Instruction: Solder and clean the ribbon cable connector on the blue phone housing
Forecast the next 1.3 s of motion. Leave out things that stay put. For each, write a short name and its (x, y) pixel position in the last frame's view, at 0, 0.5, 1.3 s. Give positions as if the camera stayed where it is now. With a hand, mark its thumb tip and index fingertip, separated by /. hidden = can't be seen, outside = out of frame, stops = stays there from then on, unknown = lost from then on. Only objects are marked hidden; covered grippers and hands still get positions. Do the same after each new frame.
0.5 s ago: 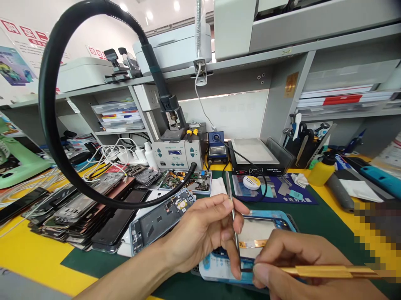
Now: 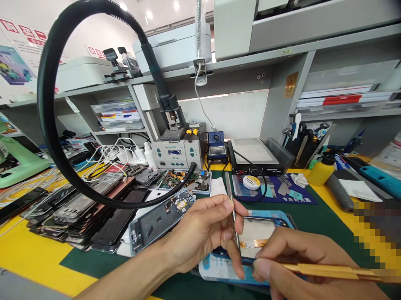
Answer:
silver perforated tweezers: (234, 218) (234, 213) (243, 213)
gold-handled craft knife: hidden (307, 253) (308, 237)
left hand: (232, 202)/(248, 217) (237, 195)/(246, 207) (249, 198)/(252, 217)

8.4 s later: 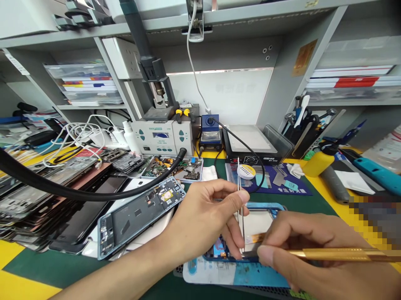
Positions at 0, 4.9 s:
left hand: (254, 190)/(249, 213) (262, 193)/(238, 203)

